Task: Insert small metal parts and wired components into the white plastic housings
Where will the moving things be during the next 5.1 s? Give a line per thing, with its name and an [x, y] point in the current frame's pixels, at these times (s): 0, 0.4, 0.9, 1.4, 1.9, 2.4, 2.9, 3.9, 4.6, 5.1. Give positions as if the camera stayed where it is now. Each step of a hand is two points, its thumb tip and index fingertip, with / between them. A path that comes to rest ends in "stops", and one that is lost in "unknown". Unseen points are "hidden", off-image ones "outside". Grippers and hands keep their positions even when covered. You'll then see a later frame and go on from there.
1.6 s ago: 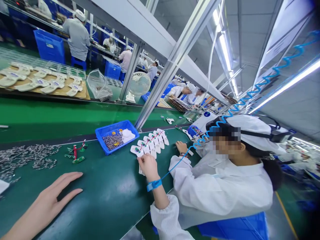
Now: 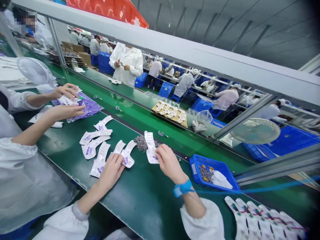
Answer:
white plastic housing: [151, 149] [170, 201] [174, 183] [173, 212] [189, 207] [179, 200] [181, 194] [175, 201] [178, 194] [176, 192]
white plastic housing: [127, 155] [123, 169] [121, 182] [129, 199] [172, 201] [172, 201] [163, 186] [165, 189] stops
white plastic housing: [117, 151] [114, 160] [117, 167] [131, 183] [168, 206] [152, 178] [151, 175] [152, 180] stops
white plastic housing: [100, 161] [100, 161] [99, 162] [112, 166] [143, 227] [134, 174] [133, 174] [133, 182] stops
left hand: [122, 163]/[123, 164] [116, 175]/[117, 176] [105, 178]/[116, 173] [127, 199]/[136, 181] [154, 219]/outside [139, 195]/[149, 191] [153, 210]/[163, 197] [142, 156]/[142, 159] [172, 211]/[171, 217] [172, 217]/[174, 226]
right hand: [157, 153]/[155, 155] [176, 205]/[174, 210] [151, 180]/[148, 181] [184, 202]/[172, 195] [187, 203]/[191, 207] [179, 199]/[180, 203] [180, 195]/[180, 198] [165, 168]/[162, 168] [179, 208]/[180, 209] [177, 205]/[180, 206]

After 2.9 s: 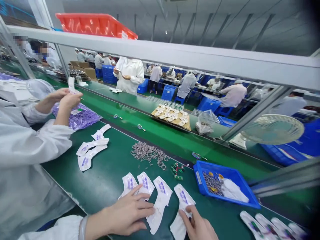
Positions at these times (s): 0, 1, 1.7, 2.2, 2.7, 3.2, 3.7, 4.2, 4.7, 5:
white plastic housing: [183, 209] [174, 219] [178, 209] [177, 206] [179, 208] [176, 208] stops
white plastic housing: [162, 200] [161, 203] [161, 203] [161, 203] [161, 203] [161, 204] [159, 207] [161, 208] stops
white plastic housing: [145, 187] [145, 194] stops
white plastic housing: [129, 185] [127, 195] stops
left hand: [147, 230]/[159, 214] [139, 165]/[139, 169] [169, 232]/[169, 239] [170, 239]/outside [172, 237]/outside [154, 219]/[154, 227] [148, 213]/[148, 219] [154, 220]/[156, 227] [156, 214]/[156, 222] [158, 215]/[158, 225]
right hand: [181, 211]/[183, 214] [163, 178]/[160, 179] [179, 227]/[180, 229] [177, 224]/[181, 225] [177, 183]/[173, 180] [162, 164]/[161, 158] [160, 166]/[159, 166] [159, 164]/[156, 165] [165, 171]/[162, 171] [184, 204]/[183, 208]

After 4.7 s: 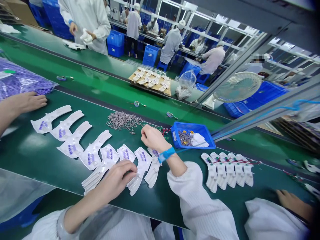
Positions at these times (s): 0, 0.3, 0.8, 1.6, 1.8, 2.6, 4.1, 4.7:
left hand: [135, 171]/[136, 176] [138, 171]/[139, 177] [140, 171]/[139, 177] [139, 170]/[139, 176] [139, 170]/[140, 176] [122, 131]/[129, 130] [118, 134]/[122, 137] [128, 149]/[129, 149]
right hand: [144, 135]/[142, 135] [161, 157]/[160, 161] [156, 175]/[156, 178] [141, 177]/[143, 178] [143, 173]/[144, 175] [138, 131]/[134, 129] [132, 138]/[129, 137] [133, 136]/[130, 136]

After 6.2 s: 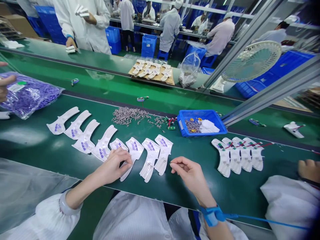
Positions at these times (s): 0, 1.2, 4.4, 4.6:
white plastic housing: [163, 153] [161, 148] [243, 153] [245, 149]
white plastic housing: [150, 157] [151, 151] [227, 151] [234, 148]
left hand: [131, 163]/[131, 168] [160, 176]/[163, 174] unknown
right hand: [170, 162]/[171, 165] [162, 157]/[163, 158] [222, 158]/[219, 154] [235, 155]/[229, 153]

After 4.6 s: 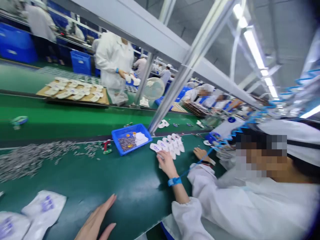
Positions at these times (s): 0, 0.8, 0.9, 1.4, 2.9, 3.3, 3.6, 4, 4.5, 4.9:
white plastic housing: [44, 211] [55, 199] [61, 196] [102, 178] [99, 185] stops
white plastic housing: [11, 228] outside [15, 237] [81, 209] [76, 202] stops
white plastic housing: hidden outside outside outside [29, 223] stops
left hand: [111, 221]/[115, 197] outside outside outside [81, 147]/[88, 148] [94, 145]/[99, 144] [73, 152]/[82, 147] [94, 142]/[97, 141] [78, 140]/[83, 139] [49, 158]/[54, 159]
right hand: [159, 155]/[157, 154] outside outside [87, 226]/[73, 226] [98, 158]/[93, 159] [102, 159]/[97, 160] [103, 155]/[97, 156] [99, 156]/[94, 159] [91, 153]/[86, 156] [89, 153]/[83, 156]

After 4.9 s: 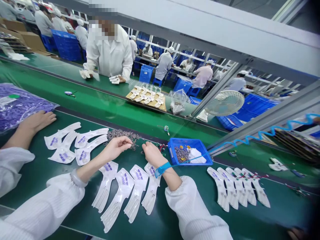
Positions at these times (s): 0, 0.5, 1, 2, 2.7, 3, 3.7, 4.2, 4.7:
left hand: [132, 145]/[132, 146] [128, 169]/[128, 168] [135, 196]/[134, 199] [139, 194]/[138, 203] [141, 195]/[140, 204] [143, 195]/[141, 204] [142, 193]/[144, 198] [151, 217]/[156, 211] [152, 221]/[156, 213]
right hand: [148, 151]/[143, 151] [161, 169]/[158, 170] [161, 196]/[162, 199] [162, 193]/[158, 194] [161, 193]/[157, 195] [161, 193]/[157, 196] [165, 192]/[163, 195] [153, 188]/[154, 194] [154, 182]/[153, 185]

